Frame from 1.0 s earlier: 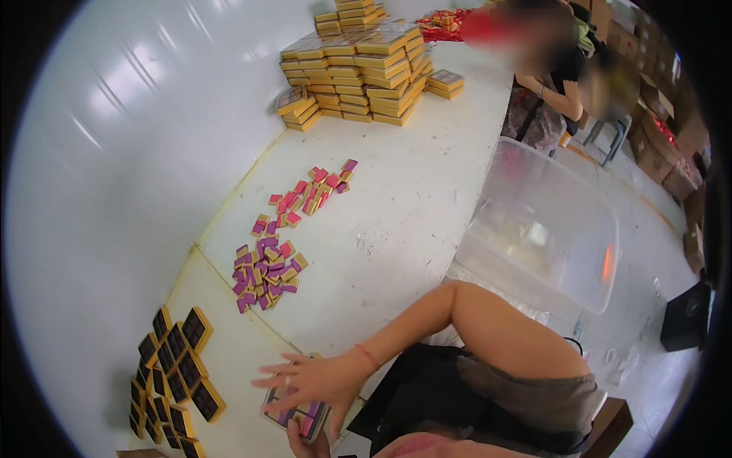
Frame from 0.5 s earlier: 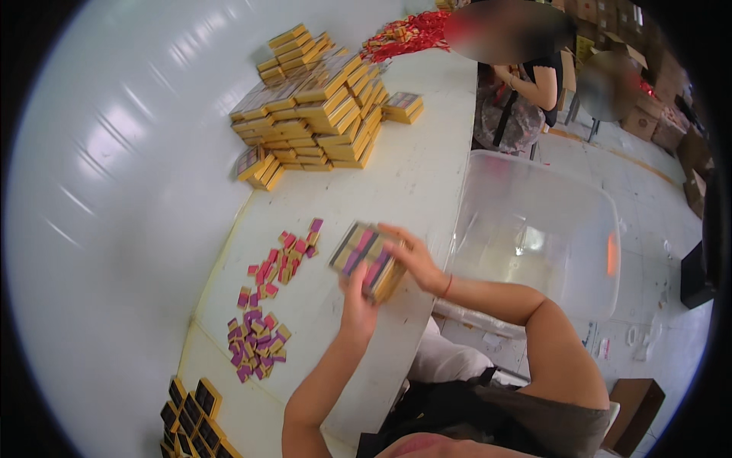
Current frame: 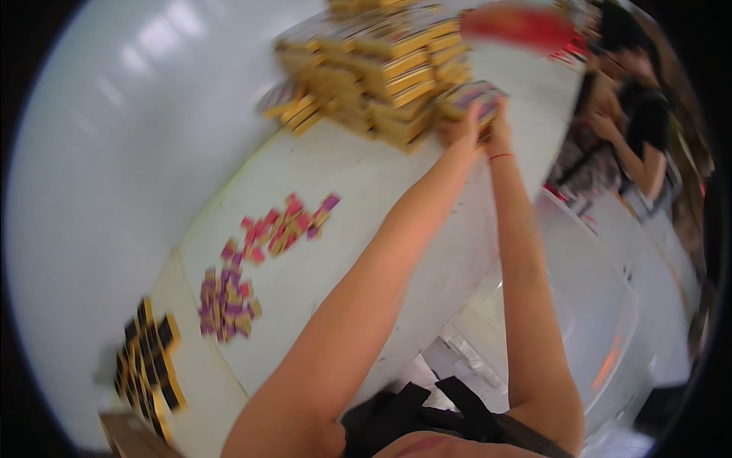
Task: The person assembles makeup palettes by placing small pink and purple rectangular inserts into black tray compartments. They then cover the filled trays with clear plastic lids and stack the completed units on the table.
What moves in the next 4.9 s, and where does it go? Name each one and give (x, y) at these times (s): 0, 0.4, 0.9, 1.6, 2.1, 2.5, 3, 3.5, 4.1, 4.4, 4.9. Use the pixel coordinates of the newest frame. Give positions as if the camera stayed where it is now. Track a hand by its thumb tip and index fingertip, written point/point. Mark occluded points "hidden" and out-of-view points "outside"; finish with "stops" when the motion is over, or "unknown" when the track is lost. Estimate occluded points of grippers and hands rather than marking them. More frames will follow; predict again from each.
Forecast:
black tray with gold rim: (172, 395) (172, 395) (191, 402) (223, 422) (287, 378) (287, 378) (287, 378) (301, 373) (296, 381) stops
black tray with gold rim: (162, 369) (162, 369) (162, 369) (227, 382) (266, 390) (240, 407) (240, 407) (295, 361) (310, 357) stops
black tray with gold rim: (149, 372) (149, 372) (149, 372) (149, 372) (149, 372) (161, 367) (207, 423) (235, 413) (242, 417) stops
black tray with gold rim: (168, 332) (168, 332) (168, 332) (168, 332) (168, 332) (166, 325) (227, 411) (262, 399) stops
purple and gold insert: hidden hidden hidden hidden hidden hidden hidden hidden (234, 306) (228, 343) (225, 408)
purple and gold insert: hidden hidden hidden hidden hidden hidden hidden (250, 310) (278, 293) (279, 297) (238, 420)
left hand: (474, 102)/(444, 117) (316, 253)/(306, 238) (216, 401)/(201, 392) (245, 438)/(230, 432) (234, 384)/(222, 376) (179, 375)/(168, 368) (235, 432)/(219, 419) (274, 424)/(264, 413) (242, 319)/(240, 311) (221, 349)/(222, 339) (223, 409)/(218, 402)
right hand: (498, 97)/(484, 103) (523, 129)/(516, 127) (239, 334)/(228, 326) (273, 373)/(258, 372) (329, 379)/(307, 367) (188, 334)/(173, 327) (252, 418)/(246, 420) (324, 400)/(291, 376) (276, 291)/(275, 278) (280, 303)/(281, 289) (248, 417)/(237, 411)

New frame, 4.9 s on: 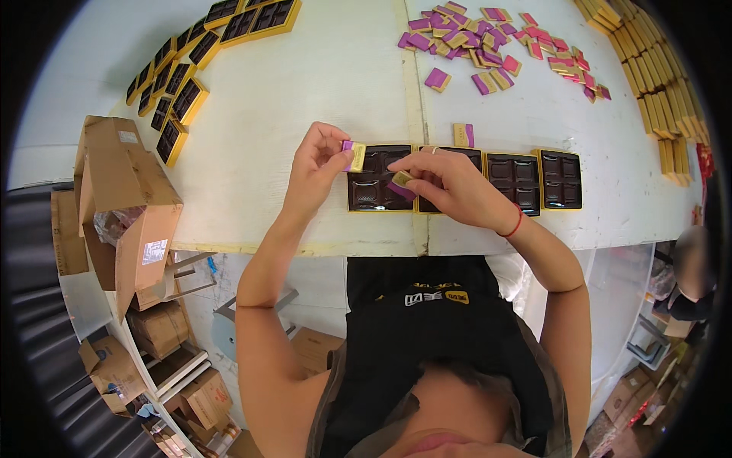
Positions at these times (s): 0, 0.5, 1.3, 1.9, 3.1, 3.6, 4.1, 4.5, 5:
purple and gold insert: (353, 156) (354, 161) (372, 172) stops
purple and gold insert: (403, 184) (392, 191) (399, 200) stops
purple and gold insert: (463, 135) (463, 135) (463, 133) (462, 133) (461, 199) (472, 200) stops
purple and gold insert: (438, 79) (438, 79) (438, 79) (424, 79) hidden (440, 168) stops
purple and gold insert: (485, 82) (485, 82) (485, 82) (485, 82) (485, 82) (485, 86) (484, 124) (483, 166) (472, 175)
purple and gold insert: (501, 79) (501, 79) (501, 79) (501, 79) (501, 79) (493, 71) (539, 135) (509, 192) (494, 202)
left hand: (348, 155)/(351, 141) (349, 162)/(344, 148) (361, 174)/(364, 164) (431, 76)/(428, 64) (434, 217)/(445, 169) (478, 97)/(488, 85) (485, 131)/(483, 115) (490, 179)/(502, 156) (491, 202)/(501, 155)
right hand: (410, 188)/(402, 170) (411, 202)/(400, 190) (470, 138)/(460, 127) (470, 146)/(448, 121) (459, 222)/(463, 197) (492, 73)/(503, 64) (545, 141)/(543, 129) (529, 204)/(530, 197) (529, 212)/(530, 197)

